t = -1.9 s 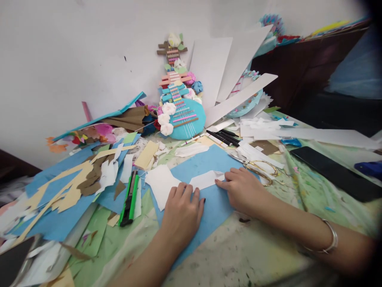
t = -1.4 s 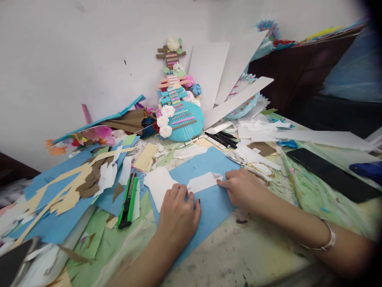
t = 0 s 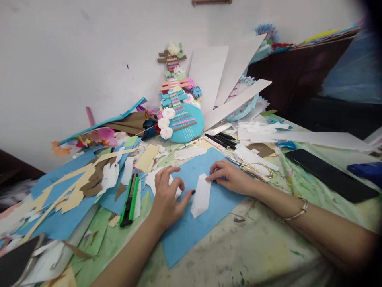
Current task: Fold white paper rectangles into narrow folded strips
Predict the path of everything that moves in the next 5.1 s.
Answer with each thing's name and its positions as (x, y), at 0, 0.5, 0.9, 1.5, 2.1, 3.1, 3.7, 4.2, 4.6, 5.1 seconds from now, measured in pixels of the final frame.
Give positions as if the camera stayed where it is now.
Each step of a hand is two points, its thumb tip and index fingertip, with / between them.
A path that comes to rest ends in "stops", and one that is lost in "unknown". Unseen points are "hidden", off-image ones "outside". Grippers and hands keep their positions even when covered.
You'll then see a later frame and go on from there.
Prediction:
white folded paper strip: (201, 196) (202, 192) (198, 184) (198, 183) (202, 180) (198, 188) (200, 188) (203, 190) stops
left hand: (191, 190)/(185, 189) (197, 207)/(200, 210) (192, 190)/(193, 194) (190, 188)/(192, 190) (190, 190)/(181, 187) (183, 189)/(188, 183) (185, 191)/(189, 194) (186, 196)/(192, 196) (188, 197)/(195, 197) (187, 198)/(194, 199)
right hand: (216, 179)/(206, 181) (214, 181)/(207, 181) (214, 178)/(205, 174) (218, 176)/(206, 170) (218, 170)/(213, 172) (216, 184)/(208, 186) (218, 184)/(210, 181) (219, 187)/(217, 185) stops

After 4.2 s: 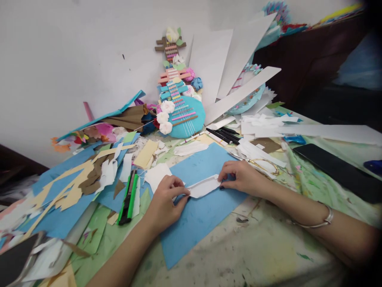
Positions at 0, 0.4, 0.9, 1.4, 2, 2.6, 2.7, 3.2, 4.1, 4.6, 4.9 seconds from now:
left hand: (186, 194)/(193, 194) (188, 195)/(195, 195) (187, 196)/(194, 198) (189, 195)/(191, 198) (189, 195)/(189, 198) (189, 194)/(189, 198) (189, 194)/(190, 196) (189, 194)/(197, 197) (192, 207)/(203, 191) (192, 198)/(195, 198) (192, 195)/(196, 197)
right hand: (221, 184)/(219, 183) (221, 185)/(219, 185) (221, 183)/(220, 184) (221, 182)/(219, 183) (221, 182)/(220, 183) (222, 182)/(220, 181) (223, 181)/(217, 184) (221, 190)/(219, 195) (226, 192)/(218, 187) (223, 183)/(222, 189) (219, 181)/(223, 188)

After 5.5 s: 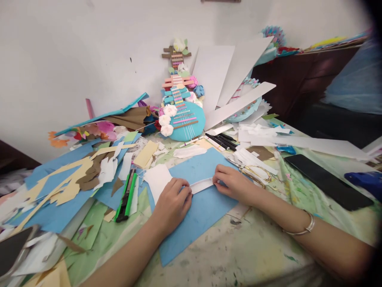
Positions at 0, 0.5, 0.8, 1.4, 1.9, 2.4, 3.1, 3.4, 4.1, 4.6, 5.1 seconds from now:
white folded paper strip: (201, 186) (201, 185) (203, 184) (202, 182) (204, 183) (205, 183) (202, 181) (203, 181) stops
left hand: (190, 192)/(192, 194) (194, 192)/(192, 192) (194, 189)/(192, 191) (194, 189)/(192, 191) (192, 189)/(196, 191) (191, 190)/(197, 187) (189, 183)/(190, 186) (188, 183)/(190, 183) (188, 185)/(192, 184) (188, 185)/(194, 185) (189, 189)/(196, 188)
right hand: (217, 182)/(214, 185) (218, 181)/(215, 182) (217, 181)/(215, 182) (213, 179)/(211, 183) (216, 181)/(215, 185) (218, 182)/(215, 184) (215, 177)/(216, 179) (215, 179)/(213, 177) (217, 181)/(217, 181) (217, 175)/(214, 173) (220, 173)/(217, 171)

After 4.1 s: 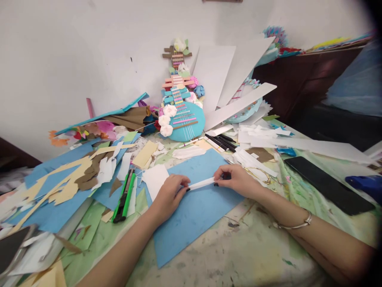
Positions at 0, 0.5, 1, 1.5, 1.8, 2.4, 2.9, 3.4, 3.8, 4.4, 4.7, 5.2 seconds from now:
white folded paper strip: (202, 183) (204, 180) (204, 182) (205, 187) (205, 188) (207, 189) (206, 204) (206, 206) (200, 199) (202, 200) (202, 197) (196, 191)
left hand: (186, 186)/(190, 185) (186, 187)/(192, 186) (187, 191)/(194, 190) (194, 195)/(197, 197) (196, 198)/(200, 184) (199, 202)/(212, 198) (200, 214)/(216, 192) (208, 226)/(212, 186) (204, 220)/(201, 174) (204, 221)/(205, 177) (203, 216)/(200, 173) (202, 212)/(194, 167)
right hand: (215, 183)/(216, 182) (216, 177)/(213, 175) (218, 175)/(215, 173) (216, 179)/(212, 178) (214, 178)/(213, 172) (213, 172)/(213, 169) (212, 181)/(210, 176) (209, 178)/(204, 170) (209, 171)/(206, 173) (200, 190)/(196, 188) (200, 194)/(197, 192) (199, 203)/(197, 196)

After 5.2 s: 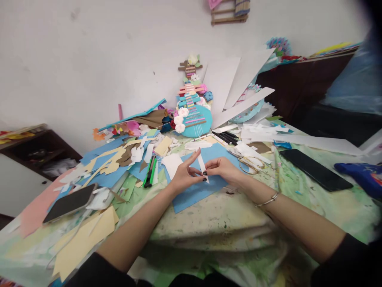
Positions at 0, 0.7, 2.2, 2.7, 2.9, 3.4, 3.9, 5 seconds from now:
white folded paper strip: (202, 166) (194, 168) (215, 160) (216, 155) (217, 156) (221, 157) (221, 158) (215, 152)
left hand: (207, 180)/(201, 149) (189, 156)/(186, 153) (205, 175)/(204, 172) (207, 174)/(209, 173) (207, 175)/(210, 174) (209, 172)/(210, 175) (209, 173)/(208, 177) (198, 162)/(194, 162)
right hand: (205, 173)/(203, 171) (203, 180)/(201, 179) (219, 147)/(221, 149) (205, 166)/(202, 172) (207, 160)/(203, 166) (214, 153)/(205, 153) (217, 152)/(214, 151) (223, 146)/(222, 147)

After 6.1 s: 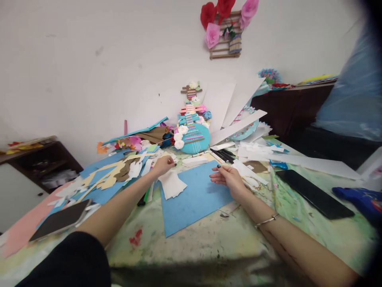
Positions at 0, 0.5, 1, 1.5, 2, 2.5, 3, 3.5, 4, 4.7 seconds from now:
white paper rectangle: (172, 184) (172, 184) (166, 185) (164, 184) (189, 188) (199, 185) (207, 169) (197, 184) (202, 186) (202, 191)
white paper rectangle: hidden hidden hidden hidden (185, 191) (192, 192) (183, 182) (171, 182) stops
left hand: (175, 161)/(174, 160) (169, 171)/(169, 168) (168, 171)/(167, 168) (182, 164)/(182, 162) (196, 170)/(194, 168) (187, 176)/(191, 168) (180, 175)/(179, 171) (199, 198)/(205, 186) (202, 195)/(206, 198) (205, 197)/(205, 196)
right hand: (218, 166)/(214, 170) (215, 169)/(211, 172) (214, 170)/(210, 173) (204, 182)/(202, 170) (198, 182)/(198, 184) (202, 180)/(204, 182) (214, 166)/(213, 169) (207, 186)/(204, 184) (221, 199)/(209, 197) (216, 202)/(210, 199)

